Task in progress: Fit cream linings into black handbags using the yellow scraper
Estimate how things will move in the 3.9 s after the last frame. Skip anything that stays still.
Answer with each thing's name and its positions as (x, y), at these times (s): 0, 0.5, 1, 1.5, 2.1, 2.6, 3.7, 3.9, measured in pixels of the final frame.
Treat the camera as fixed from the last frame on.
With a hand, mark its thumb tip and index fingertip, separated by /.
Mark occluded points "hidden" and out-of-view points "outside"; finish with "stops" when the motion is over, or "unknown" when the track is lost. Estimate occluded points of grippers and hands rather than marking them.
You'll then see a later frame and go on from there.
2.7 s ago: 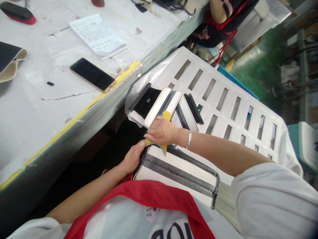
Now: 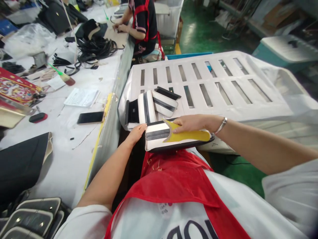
yellow scraper: (188, 135) (175, 163) (172, 145) (169, 140) (184, 151) (154, 166) (146, 159) (148, 156)
black handbag with cream lining: (176, 135) (179, 134) (179, 132) (177, 130) (178, 133) (176, 135) (177, 129) (178, 128)
left hand: (146, 125)/(149, 125) (144, 137)/(146, 135) (149, 142)/(146, 149) (146, 137)/(143, 145) (151, 139)/(145, 144) (135, 137)/(143, 134) (144, 135)/(150, 134) (145, 134)/(150, 134)
right hand: (172, 133)/(174, 132) (165, 153)/(166, 160) (158, 142)/(160, 142) (156, 138)/(159, 140) (171, 144)/(168, 147) (149, 161)/(149, 163) (146, 155)/(143, 152) (148, 155)/(144, 151)

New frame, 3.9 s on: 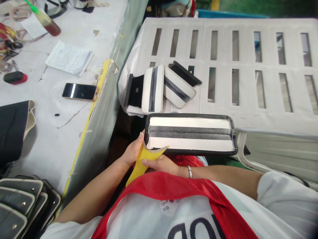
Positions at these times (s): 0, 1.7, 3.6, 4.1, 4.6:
yellow scraper: (142, 163) hidden (170, 100) (311, 134) (279, 126)
black handbag with cream lining: (190, 133) (191, 137) (179, 140) (178, 137) (188, 140)
left hand: (144, 132)/(151, 130) (173, 136)/(185, 127) (144, 137)/(145, 118) (147, 133)/(145, 118) (152, 127)/(146, 115)

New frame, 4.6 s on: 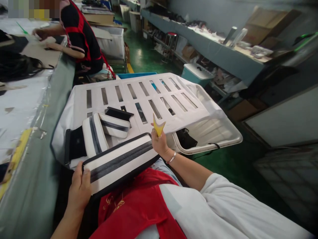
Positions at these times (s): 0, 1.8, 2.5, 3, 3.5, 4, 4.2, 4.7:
yellow scraper: (158, 128) (141, 124) (155, 121) (163, 120) (158, 127) (156, 131) stops
left hand: (86, 170)/(81, 162) (146, 141)/(146, 138) (147, 142)/(147, 136) (122, 132)/(130, 128) (73, 171)/(83, 163) (84, 179)/(79, 164) (101, 198)/(96, 173) (100, 193)/(94, 170)
right hand: (151, 130)/(150, 125) (136, 128)/(135, 125) unknown

